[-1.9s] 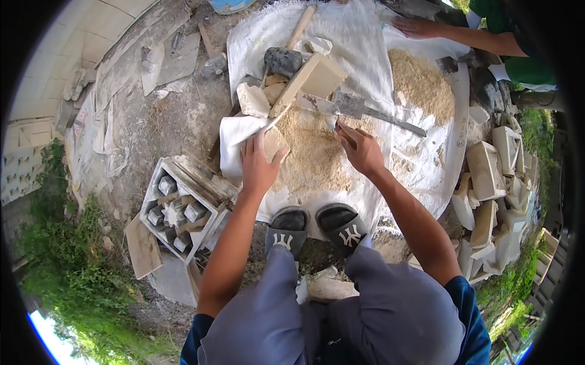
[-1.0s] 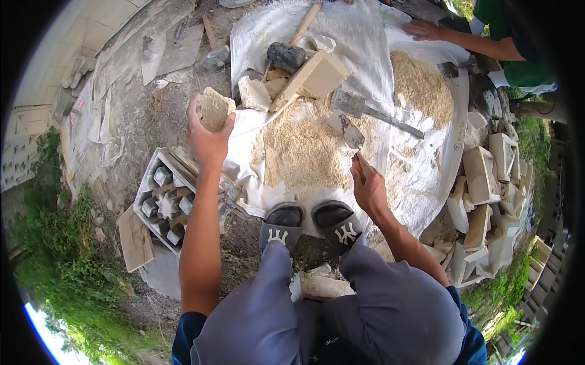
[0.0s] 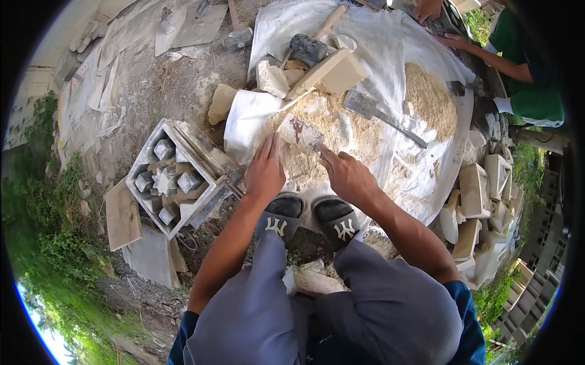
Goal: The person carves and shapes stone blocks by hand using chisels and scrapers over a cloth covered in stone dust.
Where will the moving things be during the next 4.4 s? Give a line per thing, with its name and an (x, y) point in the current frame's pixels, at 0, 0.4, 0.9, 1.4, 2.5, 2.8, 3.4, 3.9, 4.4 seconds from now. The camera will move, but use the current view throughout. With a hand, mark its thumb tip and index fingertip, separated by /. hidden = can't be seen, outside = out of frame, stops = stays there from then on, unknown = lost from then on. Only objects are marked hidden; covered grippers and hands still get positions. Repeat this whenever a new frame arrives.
wide trowel with wooden handle: (303, 135) (306, 144) (313, 120) (321, 120) (315, 134) (323, 120) (321, 123) (317, 139) (314, 147)
left hand: (276, 159)/(275, 135) (273, 165)/(268, 141) (274, 168)/(268, 141) (274, 173)/(268, 145) (279, 174)/(269, 145) (286, 168)/(271, 142) unknown
right hand: (328, 161)/(323, 145) (328, 162)/(328, 161) (332, 136)/(333, 135) (338, 135)/(341, 139) (340, 145)/(344, 141) (347, 164)/(342, 139) (341, 168)/(338, 144) (342, 175)/(340, 154) (341, 184)/(336, 162)

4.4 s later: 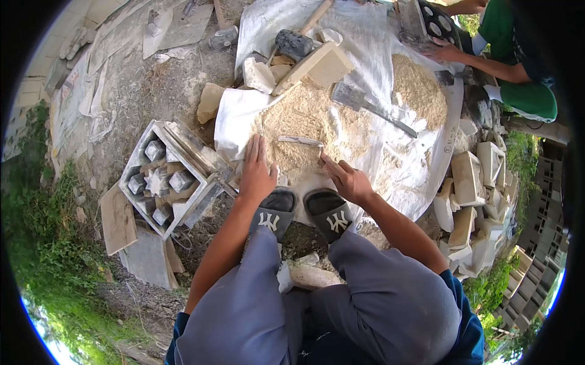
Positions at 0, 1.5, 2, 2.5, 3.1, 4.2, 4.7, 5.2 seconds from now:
wide trowel with wooden handle: (303, 141) (348, 117) stops
long flat steel chisel: (360, 101) (363, 105) (335, 121) (311, 125) (319, 127) (314, 132) (310, 133) (309, 133)
right hand: (331, 176)/(325, 154) (382, 134)/(385, 135) (350, 154)/(352, 151) (333, 158)/(329, 136) (340, 160)/(338, 141) (337, 156)/(334, 139) (335, 157)/(332, 141) (333, 158)/(331, 144)

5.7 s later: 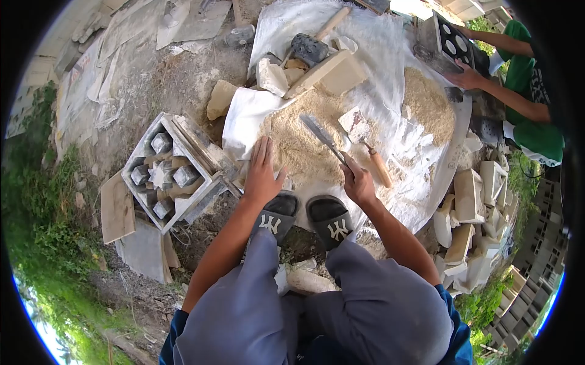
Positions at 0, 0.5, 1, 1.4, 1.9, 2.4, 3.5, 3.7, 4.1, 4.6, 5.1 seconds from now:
long flat steel chisel: (322, 136) (319, 137) (303, 137) (297, 143) (296, 142) (294, 148) (294, 150) (293, 148) (298, 152) stops
right hand: (342, 167)/(340, 152) (339, 168)/(338, 152) (332, 164)/(327, 148) (324, 168)/(319, 150) (322, 168)/(317, 152) (325, 172)/(319, 157) (325, 177)/(319, 160) (327, 171)/(319, 155) (328, 175)/(321, 157) stops

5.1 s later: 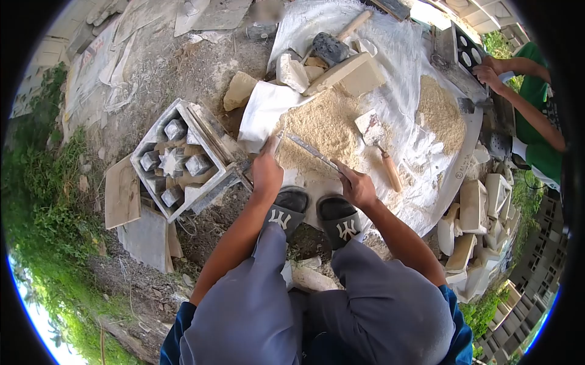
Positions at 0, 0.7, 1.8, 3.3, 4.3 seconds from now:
long flat steel chisel: (311, 150) (313, 144) (331, 138) (356, 125) (350, 123)
right hand: (338, 175)/(333, 157) (338, 172)/(336, 156) (349, 166)/(356, 172) (362, 155)/(365, 161) (361, 155)/(366, 164)

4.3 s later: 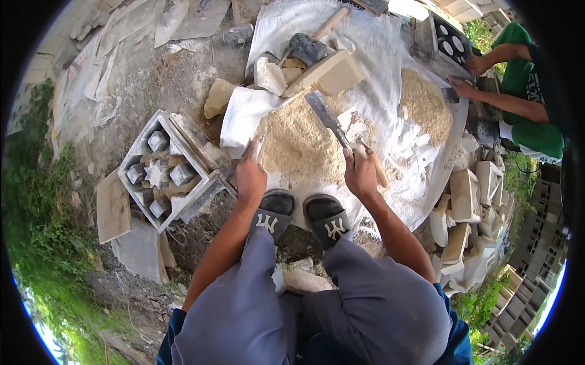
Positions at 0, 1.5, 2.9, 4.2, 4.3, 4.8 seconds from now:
long flat steel chisel: (330, 121) (313, 138) (303, 136) (294, 142) (297, 141) (313, 141)
right hand: (344, 153)/(349, 162) (335, 163)/(344, 171) (324, 158)/(332, 159) (321, 166)/(330, 172) (324, 166)/(329, 173) (335, 168)/(340, 176)

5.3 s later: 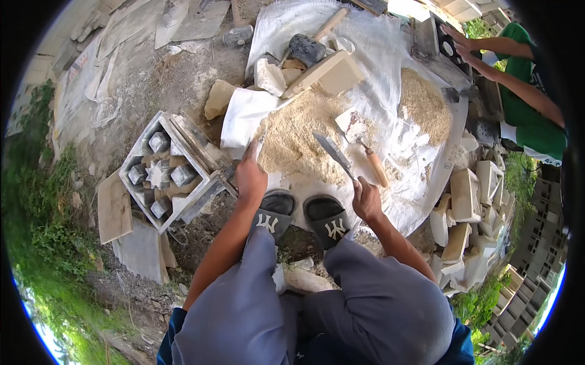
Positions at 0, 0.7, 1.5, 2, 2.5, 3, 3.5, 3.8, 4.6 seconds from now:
long flat steel chisel: (337, 157) (337, 148) (325, 164) (325, 162) (324, 152) (326, 152) (318, 154) (320, 157) (321, 160)
right hand: (352, 180)/(356, 187) (356, 175)/(361, 185) (345, 185)/(352, 193) (345, 184)/(353, 191) (343, 176)/(350, 186) (345, 179)/(352, 187) (340, 182)/(348, 186) stops

